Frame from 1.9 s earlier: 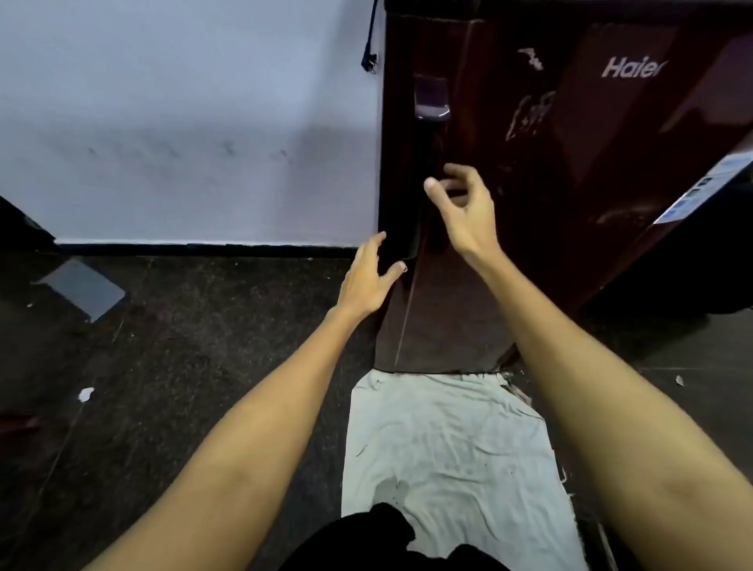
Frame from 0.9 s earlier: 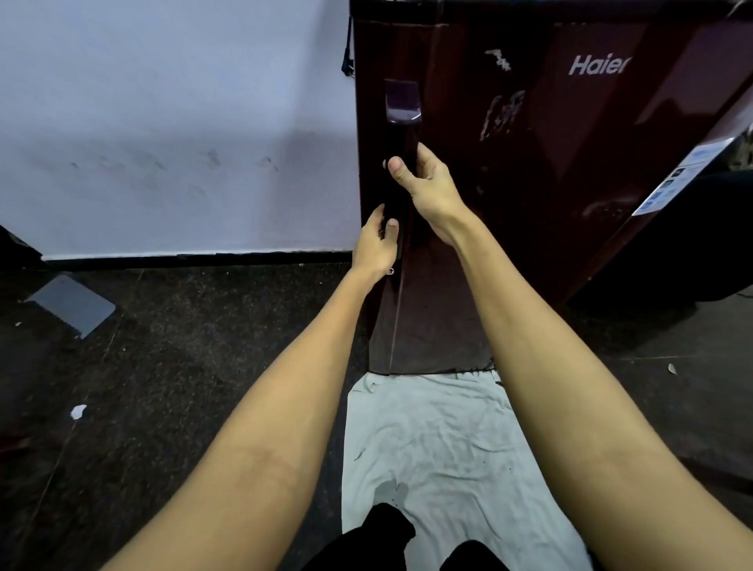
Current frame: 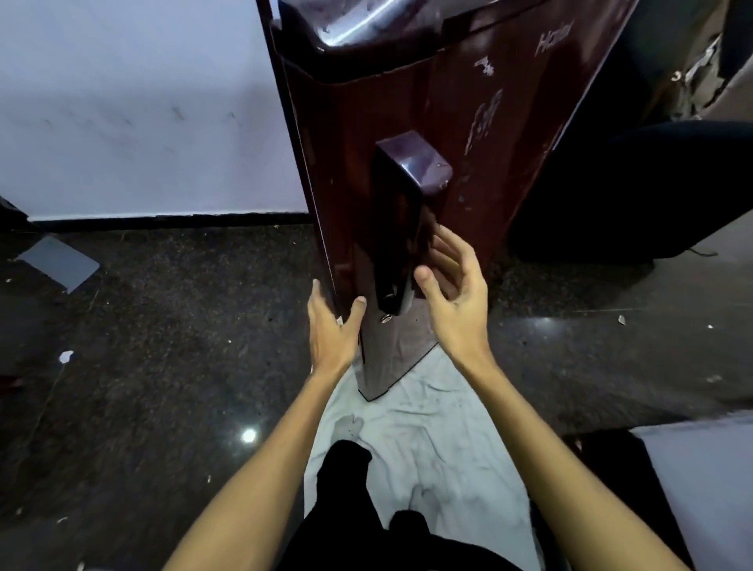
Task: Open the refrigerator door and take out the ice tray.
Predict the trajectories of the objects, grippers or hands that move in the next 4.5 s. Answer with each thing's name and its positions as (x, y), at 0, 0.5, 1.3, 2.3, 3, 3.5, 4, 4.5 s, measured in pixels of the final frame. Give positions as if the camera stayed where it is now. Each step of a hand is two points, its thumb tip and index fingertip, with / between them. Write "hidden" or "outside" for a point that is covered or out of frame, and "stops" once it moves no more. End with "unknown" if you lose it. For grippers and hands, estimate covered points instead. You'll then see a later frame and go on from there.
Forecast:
maroon refrigerator door: (429, 177) (509, 259) (663, 270) (563, 265) stops
left hand: (361, 298)/(316, 280) (471, 382)/(454, 374) (658, 400)/(643, 372) (489, 378)/(471, 345) (368, 96)/(348, 80) outside (387, 11)/(359, 17) (386, 25)/(350, 17)
right hand: (417, 266)/(436, 229) (532, 393)/(557, 373) (711, 411)/(733, 395) (560, 425)/(567, 413) (445, 97)/(446, 86) outside (449, 5)/(465, 8) (457, 23)/(469, 19)

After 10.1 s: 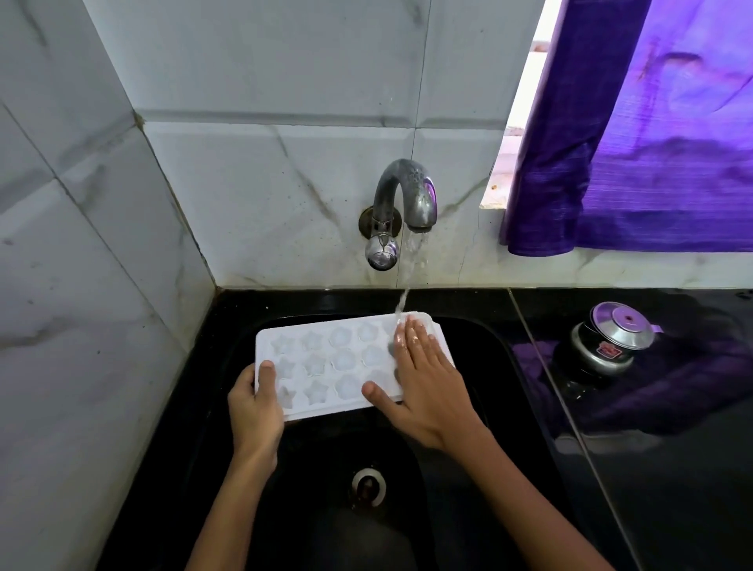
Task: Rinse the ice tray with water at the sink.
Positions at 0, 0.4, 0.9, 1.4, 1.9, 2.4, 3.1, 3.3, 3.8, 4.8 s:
white ice tray: (351, 364) (357, 359) (386, 358) (389, 364) (417, 361) (446, 367) (456, 364) (474, 367) (478, 369) (383, 367)
left hand: (266, 361)/(280, 361) (270, 353)/(283, 354) (294, 346)/(308, 348) (297, 351)/(310, 351) (321, 344)/(341, 348) (348, 346)/(369, 349) (359, 339)/(374, 341) (375, 342)/(390, 342) (382, 348)/(397, 345) (291, 359)/(309, 351)
right hand: (365, 385)/(399, 320) (383, 398)/(411, 328) (390, 380)/(409, 326) (393, 361)/(404, 316) (381, 372)/(384, 324) (381, 383)/(381, 330) (398, 395)/(388, 344) (398, 361)/(402, 320) (400, 366)/(410, 321) (444, 349)/(475, 320)

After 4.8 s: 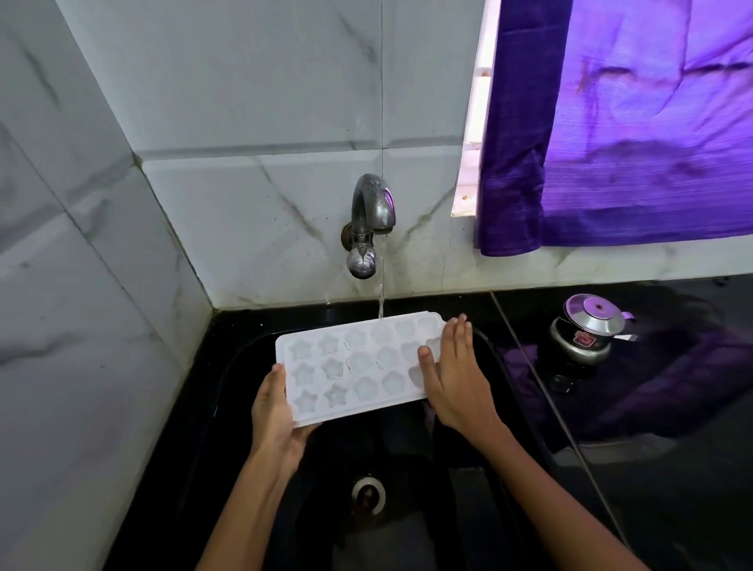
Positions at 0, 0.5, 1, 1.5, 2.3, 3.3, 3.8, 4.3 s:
white ice tray: (367, 366) (361, 409) (368, 493) (368, 456) (378, 390) (391, 377) (410, 379) (426, 371)
left hand: (280, 363)/(298, 357) (268, 406)/(289, 404) (250, 477)/(307, 486) (288, 455)/(304, 445) (296, 393)/(310, 381) (311, 379)/(324, 366) (328, 377)/(342, 365) (347, 368)/(359, 356)
right hand: (422, 344)/(452, 317) (446, 391)/(437, 376) (465, 498)/(458, 488) (463, 420)/(442, 416) (354, 390)/(376, 343) (376, 368)/(394, 325) (374, 373)/(385, 329) (371, 362)/(381, 321)

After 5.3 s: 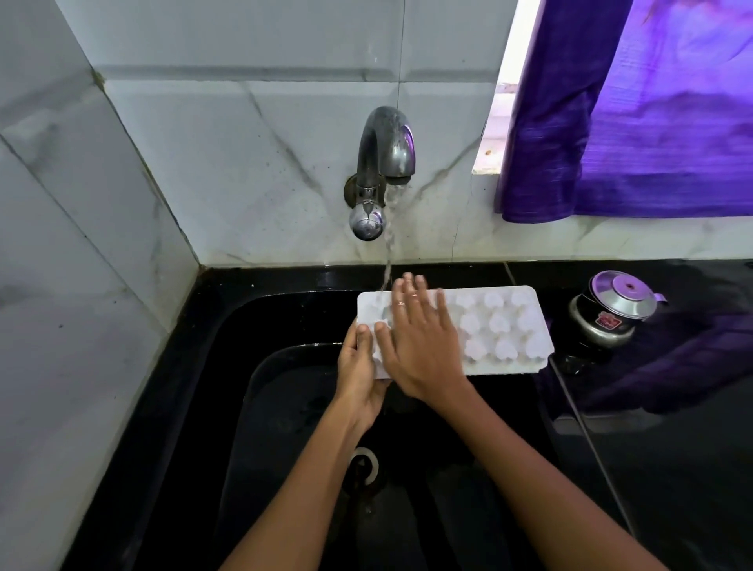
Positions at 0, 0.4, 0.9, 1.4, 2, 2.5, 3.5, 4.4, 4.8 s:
white ice tray: (453, 332) (424, 328) (382, 337) (358, 346) (349, 361) (356, 361) (366, 490) (307, 400) (311, 396)
left hand: (367, 325)/(384, 315) (343, 322)/(358, 317) (299, 333)/(309, 321) (274, 346)/(282, 333) (264, 362)/(269, 349) (262, 354)/(274, 351) (283, 474)/(300, 485) (217, 410)/(226, 406) (217, 399)/(229, 398)
right hand: (380, 321)/(401, 281) (353, 358)/(343, 331) (356, 356)/(368, 303) (353, 366)/(390, 290) (424, 310)/(423, 317) (446, 336)/(442, 325) (462, 502)/(457, 496) (366, 369)/(367, 344) (362, 354)/(371, 342)

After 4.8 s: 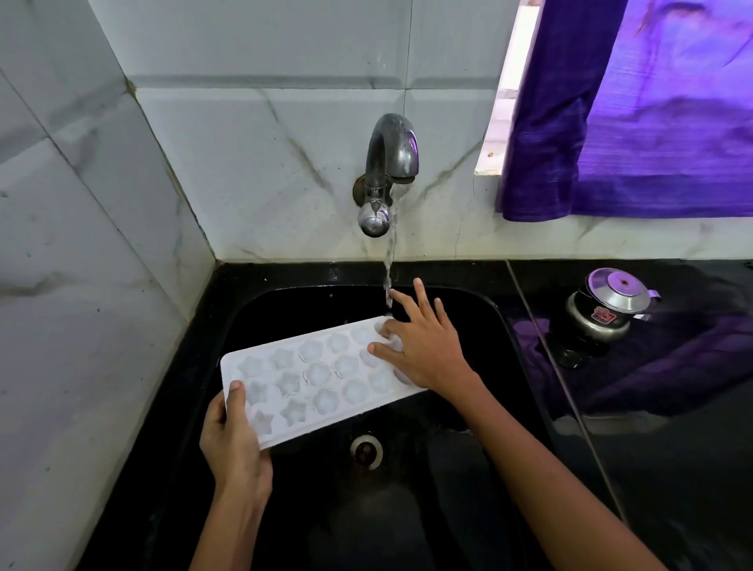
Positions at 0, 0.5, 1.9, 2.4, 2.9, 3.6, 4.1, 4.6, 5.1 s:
white ice tray: (321, 379) (322, 387) (318, 386) (318, 383) (324, 380) (313, 371) (309, 373) (318, 373) (340, 384)
left hand: (236, 380)/(247, 379) (238, 389)/(247, 389) (236, 397)/(243, 390) (239, 396)/(251, 389) (246, 394)/(255, 384) (232, 399)/(244, 386) (223, 398)/(240, 383) (232, 397)/(254, 382) (249, 397)/(268, 385)
right hand: (368, 343)/(377, 332) (365, 353)/(379, 333) (366, 369)/(381, 347) (365, 359)/(386, 347) (373, 353)/(389, 334) (380, 366)/(385, 337) (374, 372)/(393, 347) (383, 373)/(394, 343) (403, 399)/(425, 377)

